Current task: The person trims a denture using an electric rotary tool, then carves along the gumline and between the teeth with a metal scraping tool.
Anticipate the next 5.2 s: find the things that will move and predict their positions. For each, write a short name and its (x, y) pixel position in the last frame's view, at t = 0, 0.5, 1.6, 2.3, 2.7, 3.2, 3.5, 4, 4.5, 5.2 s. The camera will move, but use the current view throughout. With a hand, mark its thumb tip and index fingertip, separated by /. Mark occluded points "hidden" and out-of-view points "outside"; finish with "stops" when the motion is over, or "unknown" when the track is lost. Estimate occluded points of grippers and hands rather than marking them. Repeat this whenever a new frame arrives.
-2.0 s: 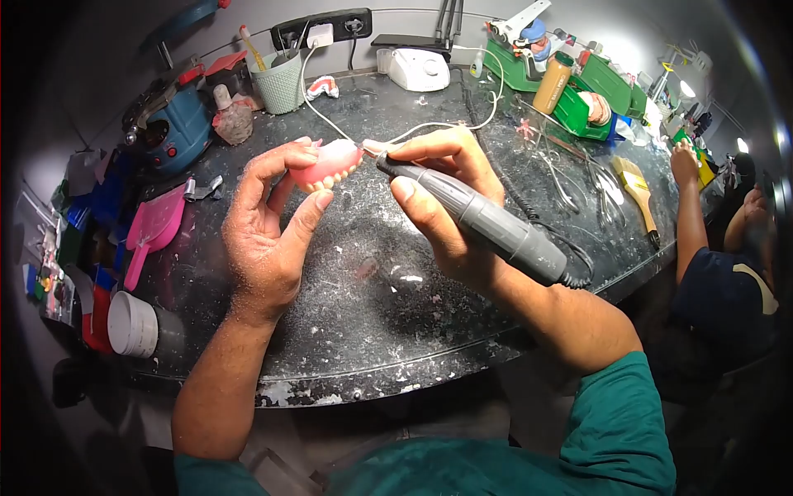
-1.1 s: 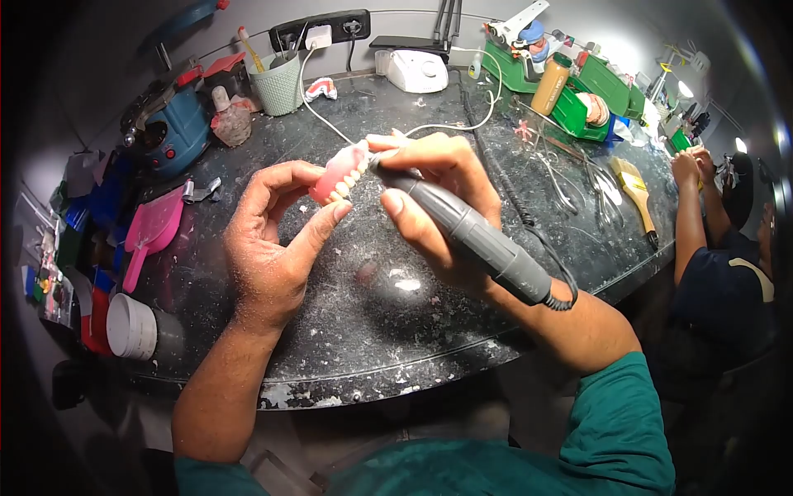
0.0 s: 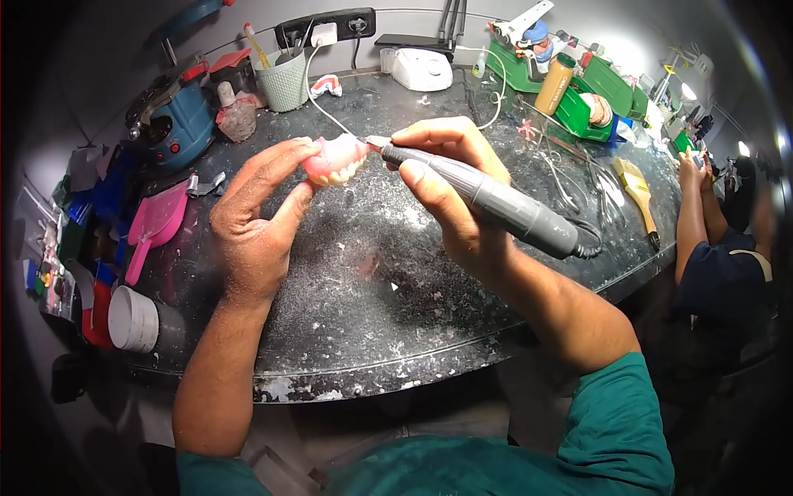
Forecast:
pink denture with white teeth: (335, 161) (331, 162) (334, 170) (353, 165) (344, 160) stops
gray electric rotary handpiece: (484, 200) (473, 205) (461, 216) (468, 202) (467, 215) (457, 229) (458, 231) (457, 236) (450, 243) (460, 230)
left hand: (310, 187)/(309, 145) (305, 186)/(312, 146) (328, 197)/(320, 155) (333, 196)/(321, 170) (320, 187)/(311, 170) (327, 194)/(318, 178) stops
right hand: (405, 171)/(401, 135) (389, 185)/(383, 153) (379, 198)/(378, 154) (384, 172)/(389, 128) (391, 182)/(391, 133) (380, 198)/(383, 153) (379, 196)/(380, 156) (380, 203)/(376, 164) (373, 213)/(368, 175) (382, 195)/(384, 151)

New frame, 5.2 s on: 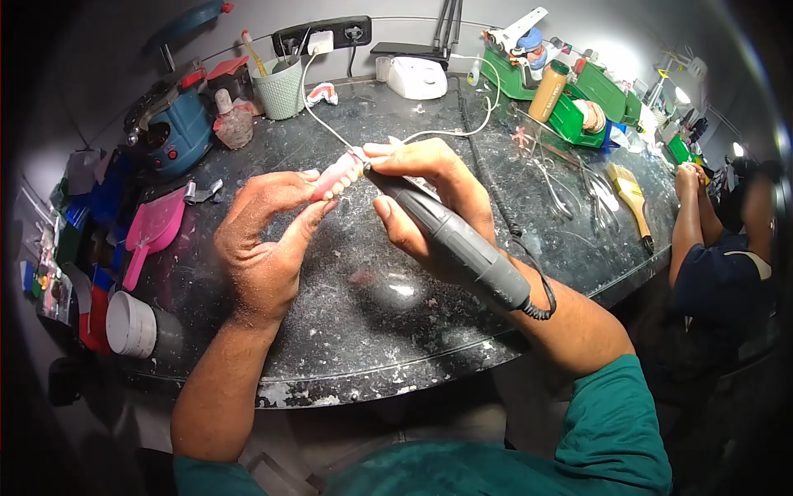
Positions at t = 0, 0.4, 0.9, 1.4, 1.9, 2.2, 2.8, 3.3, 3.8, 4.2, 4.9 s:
pink denture with white teeth: (339, 175) (341, 169) (342, 173) (339, 177) (339, 175) (338, 175) (339, 175) (354, 176) (342, 181) (324, 172) (321, 172)
gray electric rotary handpiece: (454, 238) (441, 247) (444, 247) (451, 241) (442, 250) (442, 250) (440, 251) (451, 230) (485, 214) (473, 254) (461, 253)
left hand: (325, 205)/(317, 191) (319, 204)/(315, 189) (327, 206)/(319, 193) (327, 204)/(311, 194) (326, 205)/(312, 193) (323, 204)/(313, 194) (322, 204)/(311, 198) (365, 229)/(360, 201) (317, 202)/(312, 167) (305, 195)/(294, 166) (302, 197)/(291, 162)
right hand: (377, 204)/(379, 161) (366, 227)/(358, 185) (366, 219)/(365, 178) (376, 210)/(376, 170) (369, 219)/(364, 181) (367, 224)/(360, 189) (358, 238)/(348, 198) (361, 209)/(381, 152) (396, 178)/(402, 130) (394, 206)/(395, 168) (380, 215)/(381, 186)

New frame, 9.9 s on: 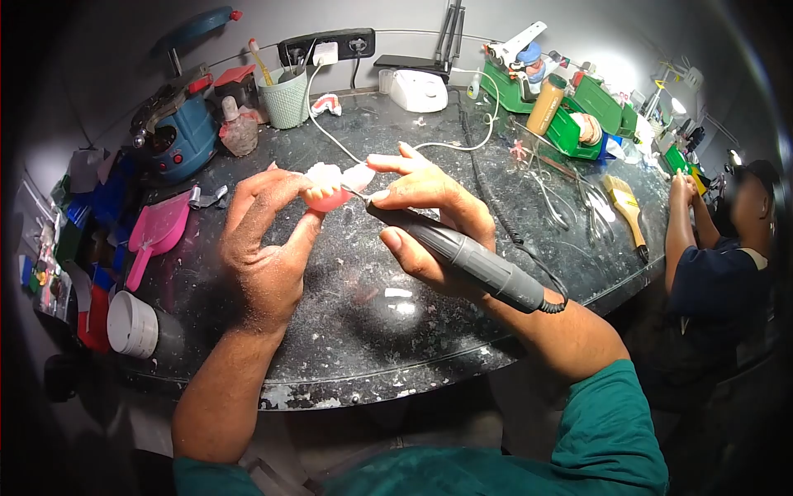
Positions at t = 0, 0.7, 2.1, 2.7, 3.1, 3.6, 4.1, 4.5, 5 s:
pink denture with white teeth: (332, 186) (333, 187) (333, 187) (330, 206) (324, 209) (269, 199) (242, 193) (274, 197) (291, 210)
gray electric rotary handpiece: (462, 254) (469, 251) (461, 252) (453, 242) (435, 224) (390, 214) (395, 229) stops
flat metal scraping tool: hidden hidden hidden hidden hidden hidden (460, 224) (449, 215) (500, 245)
left hand: (313, 213)/(310, 183) (314, 213)/(311, 185) (315, 215)/(314, 192) (323, 222)/(318, 191) (337, 207)/(330, 189) (272, 173)/(271, 167) (225, 170)/(252, 158) (268, 169)/(277, 164) (284, 183)/(297, 185)
right hand: (382, 234)/(382, 203) (388, 230)/(387, 200) (380, 237)/(377, 207) (376, 221)/(377, 179) (369, 207)/(372, 164) (394, 240)/(423, 229) (510, 126)/(516, 136) (446, 211)/(461, 206) (495, 225)/(496, 227)

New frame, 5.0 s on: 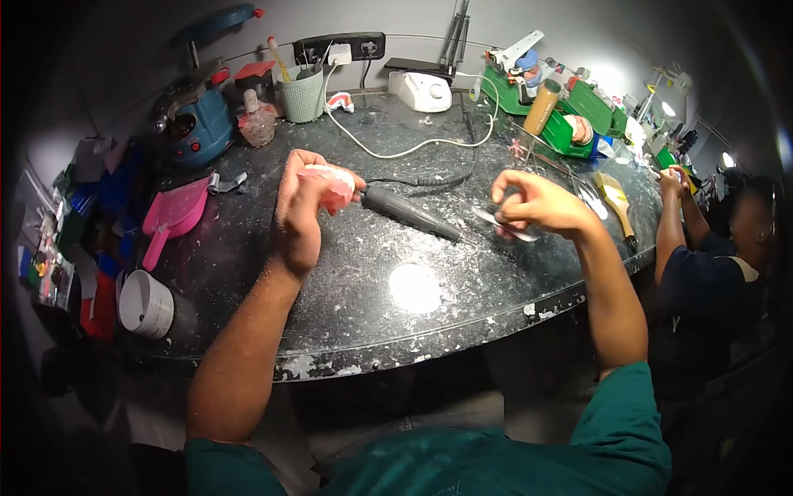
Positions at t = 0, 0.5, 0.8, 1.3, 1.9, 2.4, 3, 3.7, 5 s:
pink denture with white teeth: (327, 187) (329, 202) (352, 186) (368, 221) (367, 209) (357, 209) (368, 208) (367, 207) (360, 206)
flat metal scraping tool: (503, 224) (507, 137) (426, 125) (434, 218) (435, 232) (432, 228) (433, 228) (438, 227) (429, 251)
left hand: (324, 163)/(331, 166) (314, 155)/(334, 178) (354, 173)/(355, 171) (397, 228)/(364, 199) (397, 215)/(366, 190) (380, 229)/(348, 185) (401, 238)/(352, 189) (391, 229)/(349, 187) (390, 235)/(348, 172)
right hand: (498, 210)/(499, 212) (516, 133)/(506, 127) (441, 127)/(416, 111) (410, 240)/(406, 206) (403, 251)/(412, 219) (406, 251)/(412, 217) (412, 261)/(418, 212) (413, 258)/(422, 210) (406, 267)/(409, 240)

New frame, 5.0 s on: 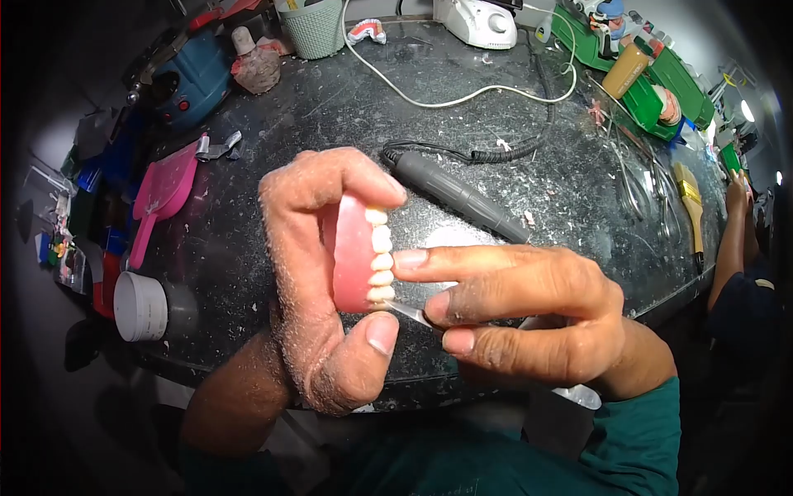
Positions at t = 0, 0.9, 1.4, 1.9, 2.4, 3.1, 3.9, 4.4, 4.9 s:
pink denture with white teeth: (363, 255) (367, 263) (365, 267) (367, 272) (371, 272) (366, 262) (382, 245) stops
flat metal scraping tool: (489, 353) (512, 303) (509, 301) (512, 306) (520, 304) (515, 303) (522, 327) (492, 345) (487, 343)
left hand: (419, 341)/(347, 163) (422, 357)/(398, 202) (420, 350)/(393, 208) (445, 331)/(397, 225) (458, 336)/(401, 230) (460, 348)/(406, 216) (424, 275)/(413, 165) (431, 321)/(397, 175) (426, 309)/(393, 169)
right hand: (445, 349)/(456, 339) (447, 324)/(452, 311) (450, 325)/(451, 310) (458, 325)/(451, 308) (467, 321)/(460, 307) (457, 317)/(458, 305) (458, 307)/(484, 278) (449, 333)/(452, 310) (443, 331)/(442, 310)

